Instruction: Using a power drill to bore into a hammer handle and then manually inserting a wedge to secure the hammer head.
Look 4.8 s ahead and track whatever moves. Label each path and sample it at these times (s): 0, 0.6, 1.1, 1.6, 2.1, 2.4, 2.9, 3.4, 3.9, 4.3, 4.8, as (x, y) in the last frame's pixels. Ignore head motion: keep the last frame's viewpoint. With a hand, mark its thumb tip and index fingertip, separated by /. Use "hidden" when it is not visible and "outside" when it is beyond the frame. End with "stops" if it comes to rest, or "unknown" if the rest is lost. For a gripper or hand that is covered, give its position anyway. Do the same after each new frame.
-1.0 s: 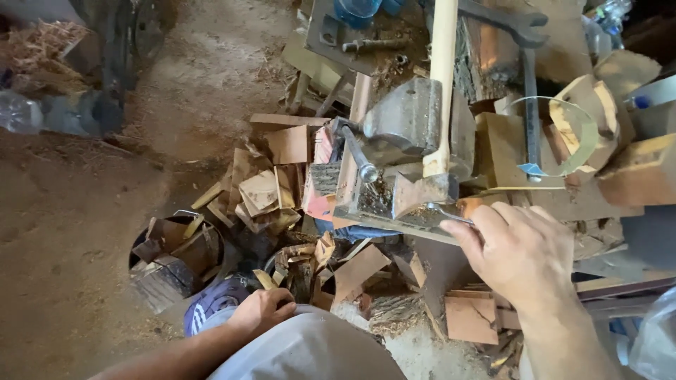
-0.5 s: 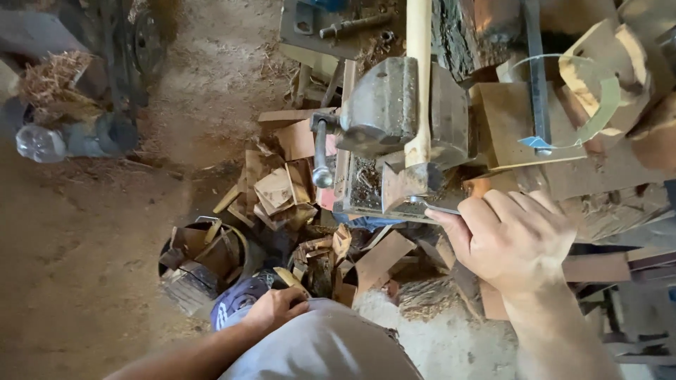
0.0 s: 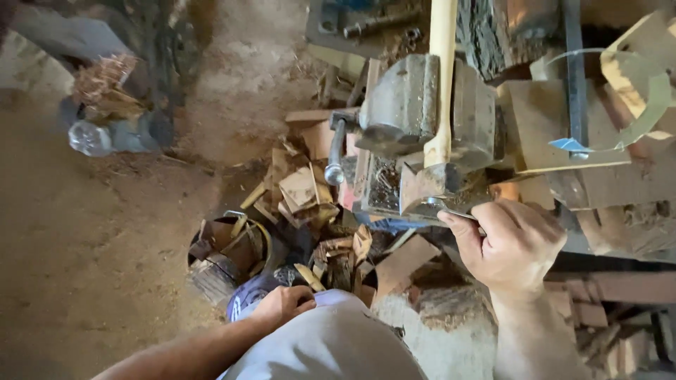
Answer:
small metal wrench: (450, 209) (443, 210) (448, 212) (456, 215) (456, 215) (456, 221) (447, 262) (451, 222) (444, 216) (445, 208) (448, 210)
left hand: (315, 302)/(312, 305) (310, 311)/(310, 314) (306, 315)/(306, 319) (295, 317)/(295, 321) (290, 321)/(289, 323) (295, 322)/(293, 325) (300, 328)/(299, 331) (296, 326)/(296, 329) (301, 319)/(302, 325) (307, 312)/(306, 317) (313, 303)/(311, 308)
right hand: (443, 217)/(483, 233) (435, 221)/(467, 228) (443, 221)/(474, 238) (453, 226)/(474, 238) (454, 228)/(462, 235) (451, 230)/(462, 242) (446, 264)/(455, 265) (456, 225)/(475, 231) (452, 220)/(477, 228) (456, 216)/(488, 227) (442, 211)/(493, 235)

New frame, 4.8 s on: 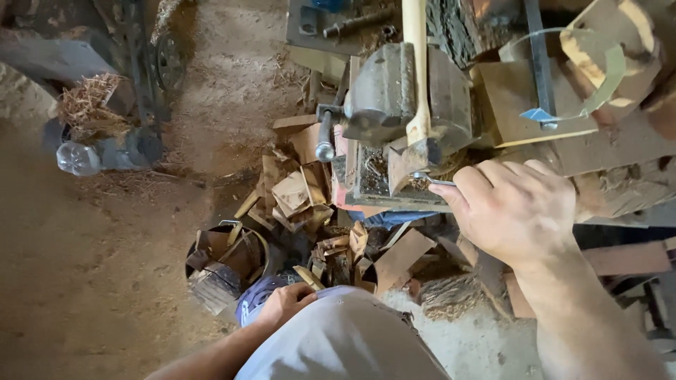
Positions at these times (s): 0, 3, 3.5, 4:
small metal wrench: (435, 180) outside outside outside
right hand: (429, 182)/(478, 200) outside outside (140, 263)/(149, 263)

